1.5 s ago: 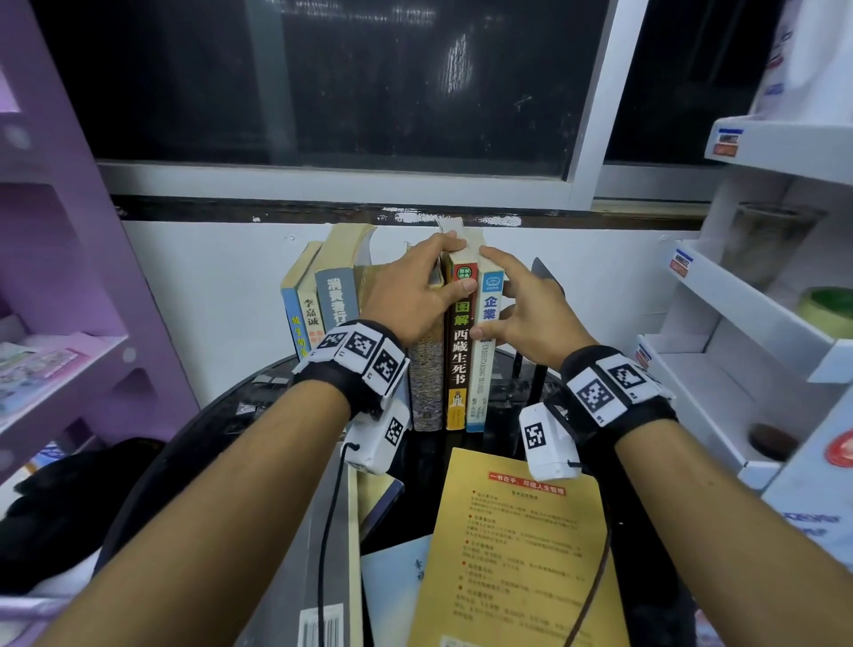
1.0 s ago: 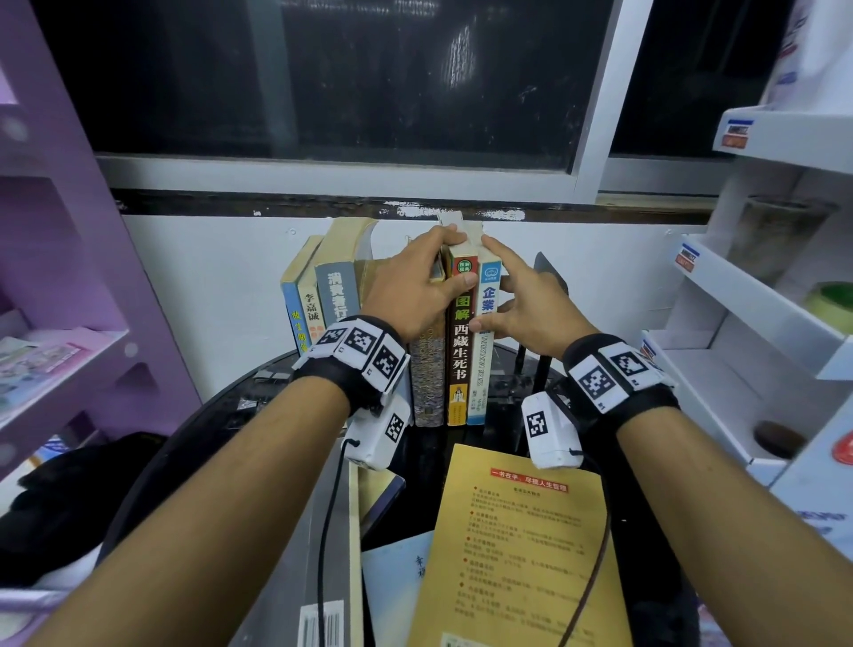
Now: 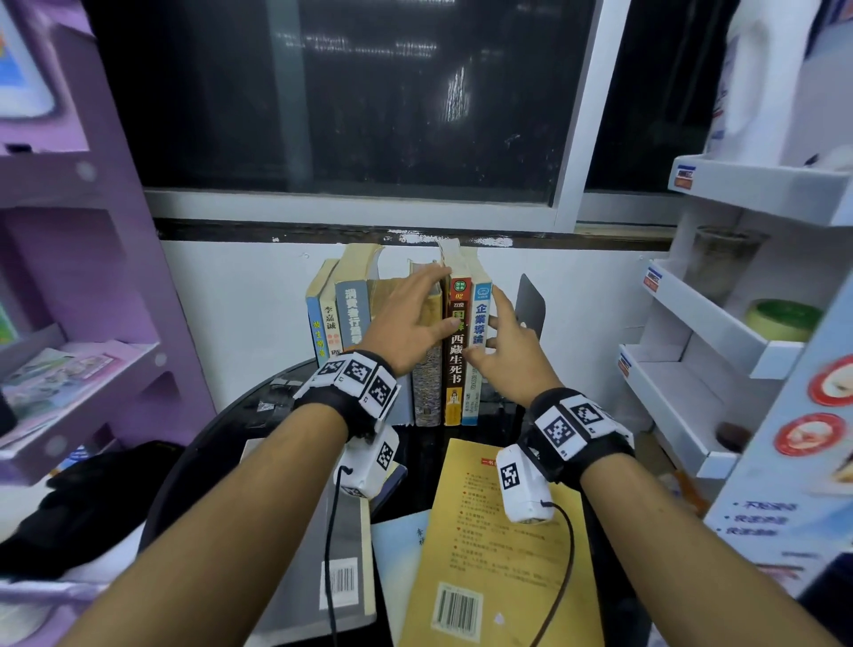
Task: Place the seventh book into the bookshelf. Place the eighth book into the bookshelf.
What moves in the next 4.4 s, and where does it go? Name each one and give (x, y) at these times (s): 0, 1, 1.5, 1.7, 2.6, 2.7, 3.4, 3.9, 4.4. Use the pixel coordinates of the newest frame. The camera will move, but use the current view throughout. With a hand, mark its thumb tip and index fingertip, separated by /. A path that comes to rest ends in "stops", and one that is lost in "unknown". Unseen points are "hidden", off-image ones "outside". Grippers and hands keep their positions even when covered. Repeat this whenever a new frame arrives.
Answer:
grey paperback book: (320, 540) (320, 540) (296, 525) (300, 526) (303, 497) (303, 491) (362, 462) (432, 427) (518, 412)
left hand: (459, 315)/(450, 268) (314, 441)/(294, 415) (282, 481)/(257, 454) (282, 490)/(256, 451) (283, 483)/(255, 380) (281, 474)/(252, 364) (331, 431)/(321, 322) (408, 390)/(424, 282) (478, 320)/(470, 259)
right hand: (463, 349)/(483, 284) (328, 462)/(354, 404) (303, 500)/(340, 456) (305, 517)/(340, 477) (317, 490)/(373, 389) (316, 476)/(381, 370) (399, 404)/(414, 357) (475, 396)/(469, 329) (562, 364)/(548, 309)

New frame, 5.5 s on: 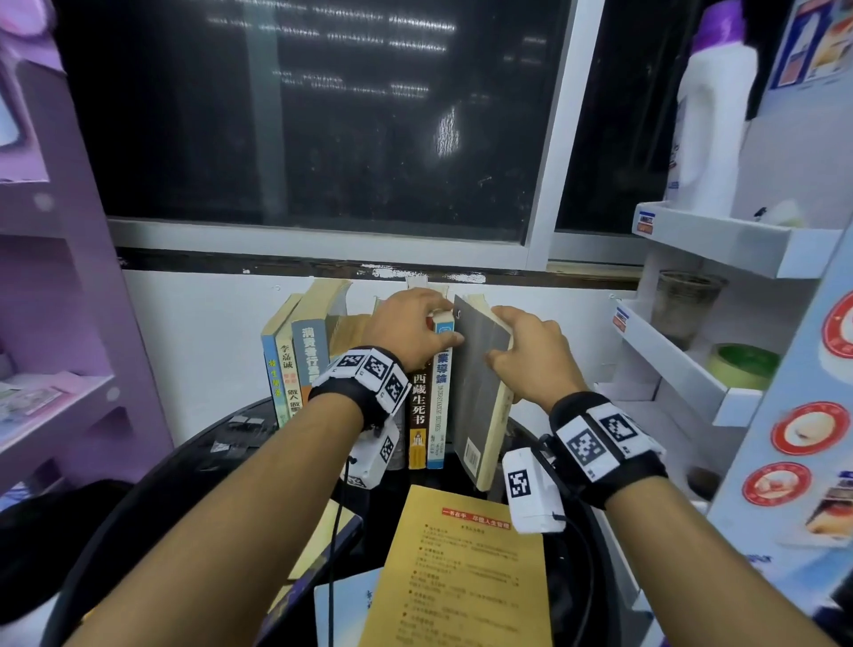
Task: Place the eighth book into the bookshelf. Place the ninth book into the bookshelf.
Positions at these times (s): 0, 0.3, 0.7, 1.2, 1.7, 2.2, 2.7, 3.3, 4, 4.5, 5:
grey paperback book: (481, 391) (468, 388) (462, 397) (461, 398) (454, 398) (452, 397) (452, 395) (452, 392) (455, 403) stops
large yellow book with red heading: (462, 580) (462, 580) (462, 580) (462, 580) (462, 580) (462, 580) (462, 580) (462, 580) (462, 580) (462, 580) (465, 615)
left hand: (462, 331)/(448, 295) (460, 336)/(452, 304) (457, 336)/(450, 304) (458, 336)/(452, 305) (453, 332)/(450, 305) (452, 334)/(449, 306) (454, 333)/(447, 303) (453, 333)/(454, 300) (431, 426)/(424, 379) (435, 535)/(411, 493) (435, 556)/(415, 516)
right hand: (493, 349)/(484, 313) (470, 347)/(471, 310) (460, 349)/(456, 318) (458, 397)/(459, 312) (446, 390)/(445, 314) (443, 396)/(449, 314) (443, 397)/(450, 315) (448, 393)/(462, 313) (468, 475)/(485, 423) (480, 527)/(514, 476) (482, 560)/(515, 525)

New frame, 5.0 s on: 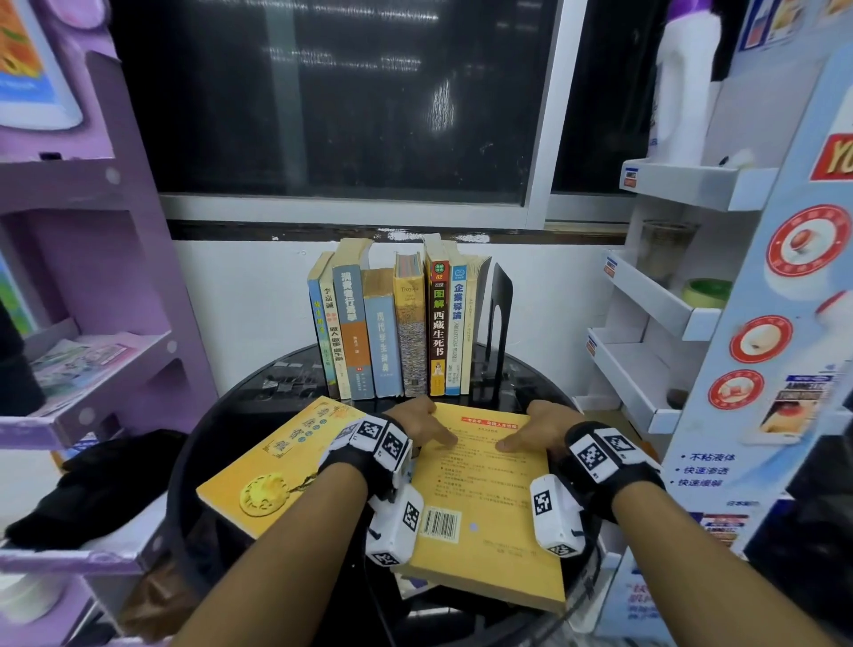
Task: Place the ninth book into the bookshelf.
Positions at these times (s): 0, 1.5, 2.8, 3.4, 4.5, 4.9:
large yellow book with red heading: (482, 500) (477, 387) (515, 337) (515, 323) (482, 318) (481, 323)
left hand: (459, 443)/(440, 422) (453, 308)/(446, 287) (482, 283)/(474, 262) (482, 287)/(474, 273) (470, 287)/(470, 269) (469, 288)/(464, 258)
right hand: (496, 449)/(521, 428) (508, 315)/(502, 283) (526, 269)/(531, 235) (520, 265)/(528, 233) (473, 289)/(475, 243) (474, 310)/(473, 249)

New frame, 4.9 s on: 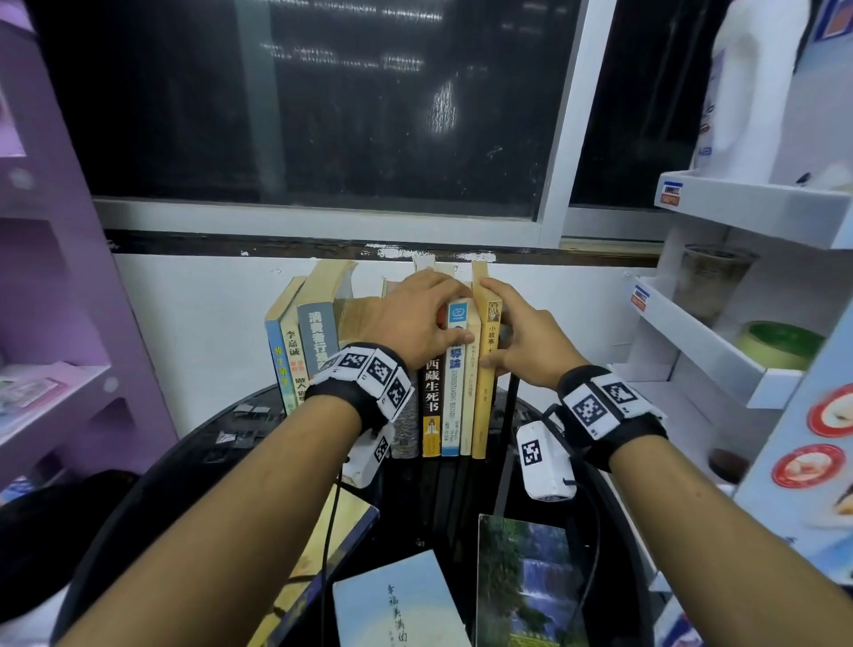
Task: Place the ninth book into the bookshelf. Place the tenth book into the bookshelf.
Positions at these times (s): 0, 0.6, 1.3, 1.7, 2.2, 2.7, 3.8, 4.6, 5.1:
light blue book with colourful houses: (399, 610) (399, 610) (399, 610) (399, 610) (399, 610) (399, 610) (422, 613) (442, 567) (497, 485)
left hand: (474, 333)/(469, 292) (473, 331)/(466, 294) (472, 332)/(463, 293) (468, 329)/(463, 288) (463, 353)/(459, 311) (423, 505)/(419, 453) outside/(402, 556) (422, 564)/(417, 523) (484, 436)/(472, 392)
right hand: (480, 359)/(479, 281) (480, 354)/(478, 279) (472, 352)/(475, 277) (472, 351)/(485, 278) (485, 372)/(494, 307) (440, 523)/(448, 450) outside/(418, 561) (452, 569)/(465, 525) (529, 462)/(521, 436)

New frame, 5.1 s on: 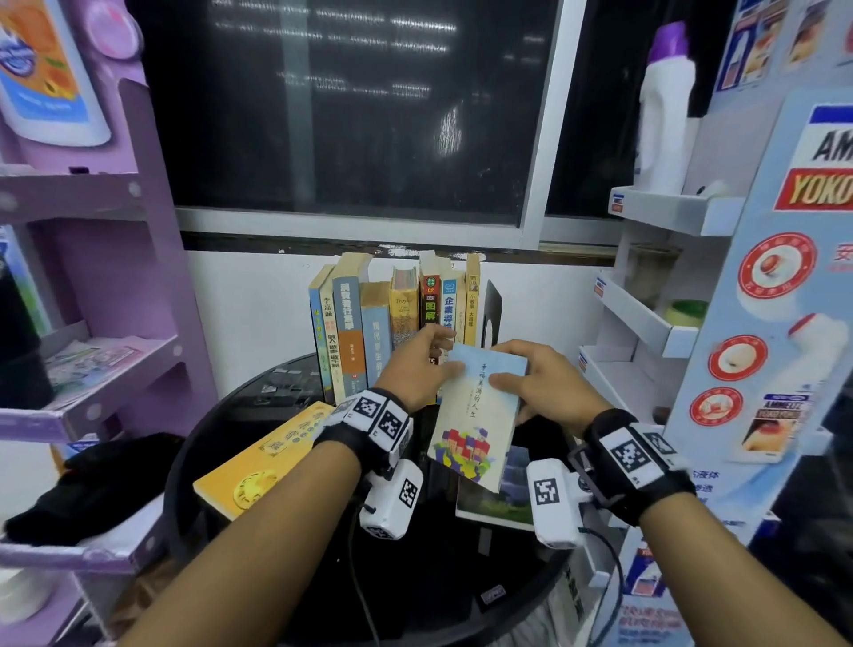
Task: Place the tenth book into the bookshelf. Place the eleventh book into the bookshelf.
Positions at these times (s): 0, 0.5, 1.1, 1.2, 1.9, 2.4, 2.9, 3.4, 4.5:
light blue book with colourful houses: (477, 416) (501, 387) (492, 371) (490, 369) (481, 358) stops
left hand: (462, 361)/(455, 334) (478, 279)/(467, 250) (482, 293)/(478, 261) (479, 295)/(478, 263) (477, 292)/(474, 265) (475, 293)/(473, 267) (475, 293)/(471, 268) (476, 293)/(473, 266) (490, 420)/(482, 393)
right hand: (490, 373)/(487, 360) (510, 350)/(507, 334) (497, 340)/(495, 326) (493, 341)/(492, 323) (480, 344)/(479, 317) (471, 368)/(469, 314) (469, 364)/(469, 311) (468, 362)/(470, 310) (500, 457)/(506, 423)

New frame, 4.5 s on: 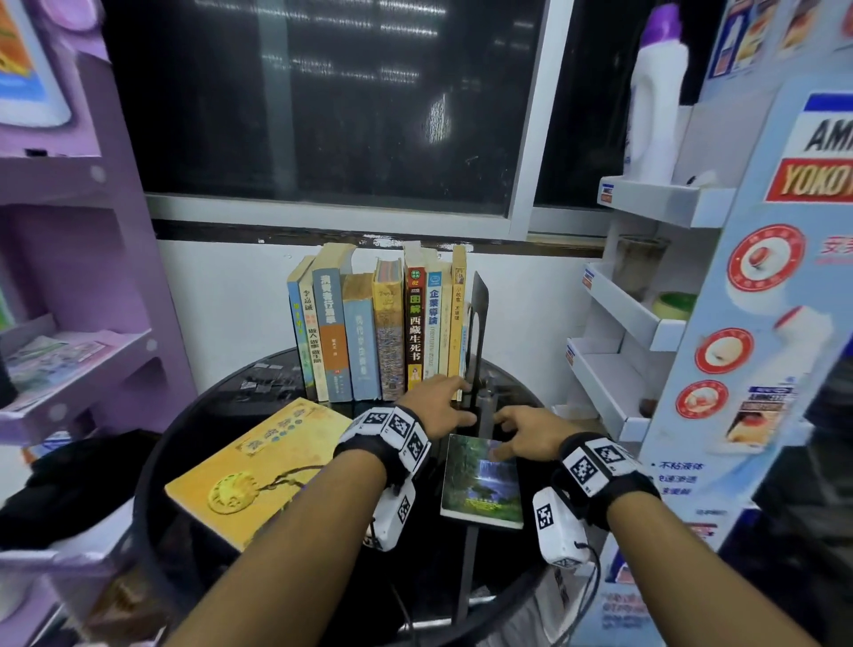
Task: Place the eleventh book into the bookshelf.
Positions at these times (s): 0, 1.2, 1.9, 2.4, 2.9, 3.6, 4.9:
small green book with waterfall cover: (482, 480) (481, 466) (476, 410) (496, 377) (478, 369) (469, 363) (467, 362)
left hand: (476, 415)/(467, 387) (482, 436)/(468, 414) (470, 384)/(460, 360) (464, 278)/(465, 251) (468, 286)/(465, 255) (460, 284)/(459, 260) (460, 283)/(457, 259)
right hand: (485, 452)/(492, 418) (485, 467)/(489, 418) (486, 391)/(476, 363) (507, 359)/(501, 332) (481, 355)/(478, 329) (461, 360)/(464, 322) (462, 361)/(465, 312)

